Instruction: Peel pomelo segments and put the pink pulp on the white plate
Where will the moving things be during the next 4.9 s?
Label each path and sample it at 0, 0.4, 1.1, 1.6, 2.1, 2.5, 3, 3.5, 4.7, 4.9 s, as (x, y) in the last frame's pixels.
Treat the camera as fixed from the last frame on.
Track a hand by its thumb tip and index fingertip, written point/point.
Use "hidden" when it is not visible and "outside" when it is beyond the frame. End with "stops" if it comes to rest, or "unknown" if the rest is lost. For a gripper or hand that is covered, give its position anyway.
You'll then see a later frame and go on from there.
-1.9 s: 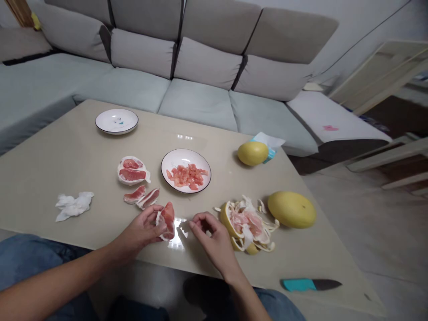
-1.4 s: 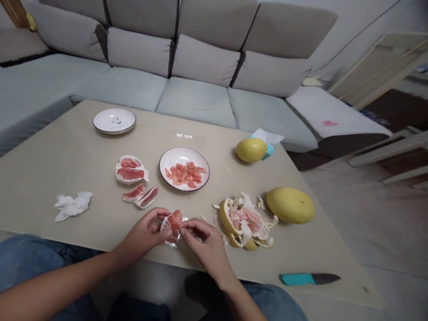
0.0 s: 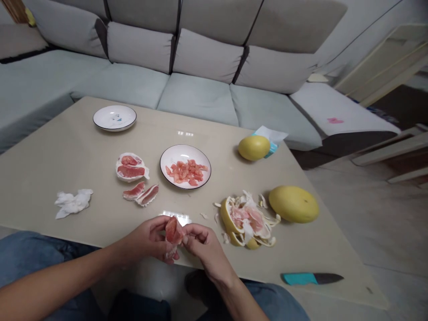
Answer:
pink pomelo segment: (173, 234) (169, 238) (159, 229) (157, 228) (161, 233) (161, 230) (158, 227) (164, 236) (163, 228) (164, 230)
left hand: (179, 248)/(178, 233) (172, 254)/(182, 237) (173, 236)/(174, 232) (171, 233)/(173, 229) (175, 242)/(173, 239) (173, 239)/(174, 235) (171, 230)/(172, 229) (175, 243)/(174, 243) (172, 237)/(170, 229) (169, 240)/(174, 230)
right hand: (178, 236)/(177, 239) (188, 234)/(187, 242) (188, 220)/(184, 222) (195, 225)/(185, 218) (181, 231)/(176, 230) (197, 192)/(194, 190) (184, 216)/(178, 211) (179, 219)/(175, 222) (173, 234)/(177, 240) (179, 237)/(178, 241)

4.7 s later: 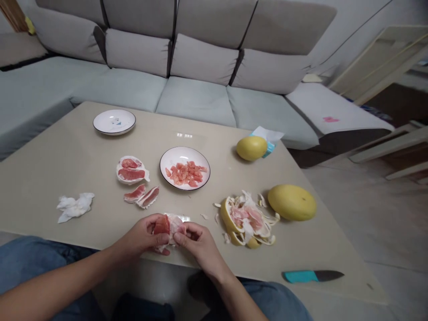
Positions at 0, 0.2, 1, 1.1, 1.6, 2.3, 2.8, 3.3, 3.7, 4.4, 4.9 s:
pink pomelo segment: (165, 229) (165, 231) (168, 240) (168, 238) (168, 241) (166, 232) (172, 239) (169, 245) (169, 238) (172, 246) (171, 242)
pale pink membrane piece: hidden hidden (182, 235) (181, 236) (189, 239) (205, 213) (214, 197) stops
left hand: (173, 237)/(171, 230) (170, 241)/(175, 231) (174, 261)/(176, 244) (175, 258)/(172, 243) (174, 249)/(169, 244) (168, 248)/(168, 223) (173, 255)/(173, 235) (170, 253)/(172, 244) (173, 259)/(174, 225) (167, 261)/(178, 233) (169, 254)/(177, 220)
right hand: (174, 234)/(178, 240) (180, 237)/(179, 242) (180, 246)/(180, 232) (179, 242)/(180, 239) (193, 232)/(194, 237) (215, 215)/(214, 206) (178, 246)/(174, 239) (184, 243)/(177, 244) (185, 251)/(176, 244) (188, 244)/(182, 249) (181, 245)/(177, 240)

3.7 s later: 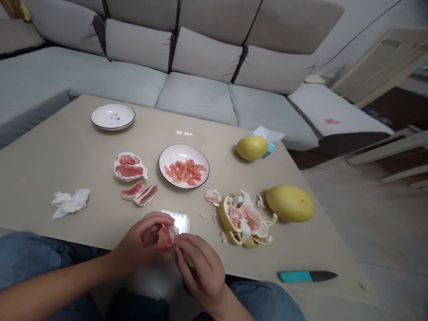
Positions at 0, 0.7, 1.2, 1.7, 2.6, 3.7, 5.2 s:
pink pomelo segment: (166, 237) (169, 245) (169, 241) (170, 249) (174, 252) (173, 258) (168, 238)
left hand: (169, 258)/(172, 224) (164, 260)/(175, 232) (166, 253)/(175, 219) (160, 261)/(179, 231) (163, 253)/(185, 236) (164, 256)/(183, 236) (172, 242)/(172, 216)
right hand: (182, 251)/(173, 243) (185, 244)/(179, 248) (179, 245)/(175, 239) (192, 235)/(187, 239) (183, 241)/(176, 242) (180, 241)/(179, 249) (178, 232)/(178, 241)

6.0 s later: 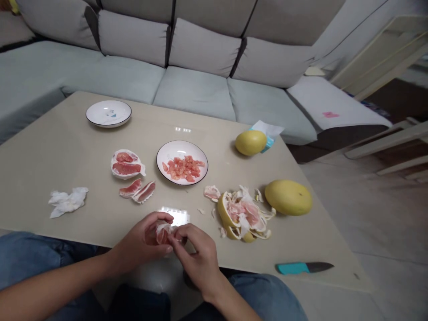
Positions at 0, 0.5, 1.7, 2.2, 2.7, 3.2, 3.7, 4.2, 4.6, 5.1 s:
pink pomelo segment: (163, 235) (162, 236) (163, 242) (163, 239) (162, 239) (158, 249) (163, 236) (163, 232) (162, 228) (167, 231)
white pith strip: hidden (174, 232) (171, 232) (175, 231) (171, 229) (188, 219) (222, 199) (232, 201) hidden hidden
left hand: (171, 246)/(172, 221) (169, 237)/(171, 226) (169, 238)/(172, 229) (166, 230)/(173, 224) (166, 230)/(174, 223) (167, 236)/(173, 245) (162, 232)/(173, 222) (162, 231)/(173, 216) (159, 222)/(172, 215) (164, 224)/(176, 220)
right hand: (173, 237)/(175, 245) (184, 229)/(185, 237) (185, 240)/(173, 234) (176, 237)/(174, 226) (180, 238)/(173, 233) (200, 224)/(196, 219) (232, 206)/(229, 191) (240, 201)/(238, 195) (207, 218)/(203, 212) (182, 242)/(174, 237)

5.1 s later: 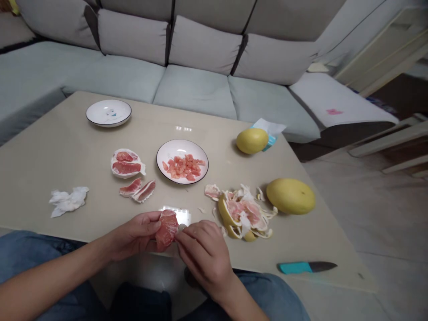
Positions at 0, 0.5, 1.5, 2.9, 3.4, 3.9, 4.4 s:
pink pomelo segment: (167, 230) (166, 228) (163, 226) (161, 229) (154, 217) (151, 218) (157, 228)
left hand: (164, 223)/(176, 220) (164, 222)/(175, 217) (162, 218)/(164, 211) (167, 232)/(166, 226) (160, 221)/(162, 215) (159, 221)/(159, 215) (170, 236)/(170, 227)
right hand: (182, 241)/(174, 236) (182, 241)/(173, 234) (196, 216)/(194, 212) (178, 229)/(174, 229) (192, 187)/(189, 184) (185, 206)/(179, 204) (172, 232)/(169, 229)

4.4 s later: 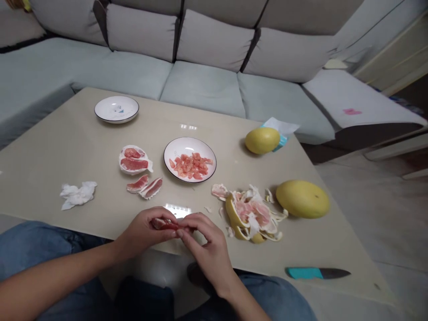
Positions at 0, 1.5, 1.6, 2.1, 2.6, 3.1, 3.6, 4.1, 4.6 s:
pink pomelo segment: (165, 225) (162, 226) (161, 226) (162, 220) (159, 211) (164, 226) stops
left hand: (178, 234)/(178, 225) (172, 231)/(171, 223) (171, 231)/(170, 223) (168, 223)/(169, 217) (161, 212)/(165, 210) (173, 234)/(172, 223) (172, 233)/(171, 226) stops
right hand: (180, 230)/(177, 227) (181, 231)/(179, 225) (181, 231)/(179, 225) (190, 208)/(190, 202) (194, 194)/(193, 185) (173, 235)/(174, 225) (175, 237)/(172, 229) (172, 238)/(174, 226) (178, 229)/(177, 228)

